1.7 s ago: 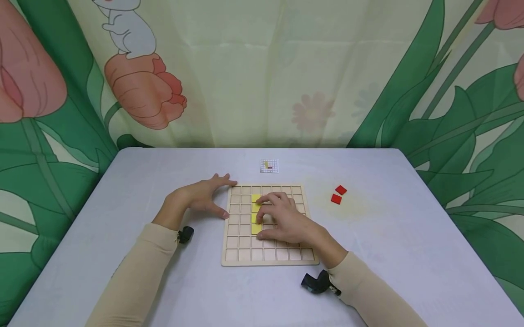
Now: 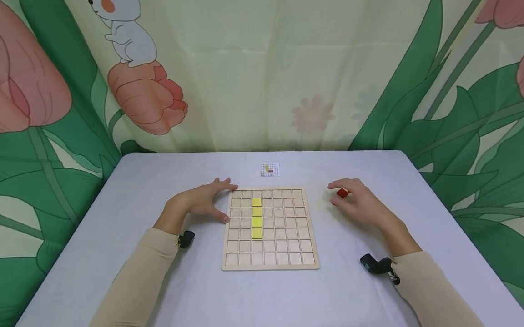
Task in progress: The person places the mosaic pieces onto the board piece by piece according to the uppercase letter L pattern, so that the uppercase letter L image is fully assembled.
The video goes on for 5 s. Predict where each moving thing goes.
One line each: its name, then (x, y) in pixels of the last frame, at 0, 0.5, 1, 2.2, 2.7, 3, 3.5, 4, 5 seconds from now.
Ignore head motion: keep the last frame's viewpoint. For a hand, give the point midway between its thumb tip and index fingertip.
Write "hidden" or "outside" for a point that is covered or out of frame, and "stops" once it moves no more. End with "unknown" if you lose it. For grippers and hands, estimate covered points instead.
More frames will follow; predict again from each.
red square tile: (342, 193) (342, 193) (349, 196) (343, 198) (332, 197) (325, 201) (310, 200) (290, 202) (267, 226)
right hand: (334, 195) (348, 193) (351, 199) (344, 203) (335, 201) (327, 204) (311, 204) (292, 205) (268, 231)

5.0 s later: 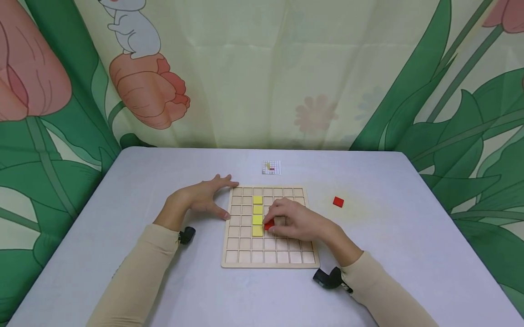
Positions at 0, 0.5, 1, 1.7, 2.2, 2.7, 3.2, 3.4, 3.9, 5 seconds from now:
right hand: (269, 230) (268, 233) (268, 233) (287, 221) (306, 210) (323, 209) (337, 206) (340, 206) (344, 201) (338, 203)

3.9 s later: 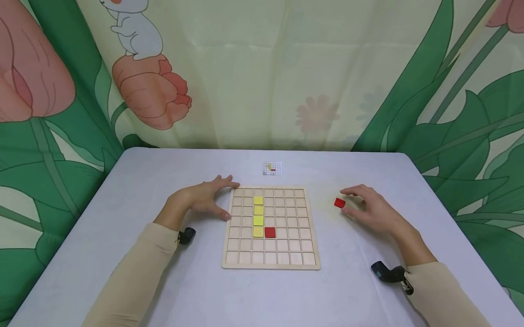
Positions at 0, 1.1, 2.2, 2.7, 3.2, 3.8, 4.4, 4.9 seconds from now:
red square tile: (340, 203) (341, 201) (332, 206) (324, 208) (307, 212) (289, 222) (284, 230) (284, 231)
right hand: (345, 202) (339, 204) (331, 210) (322, 212) (304, 218) (286, 230) (280, 233) (281, 237)

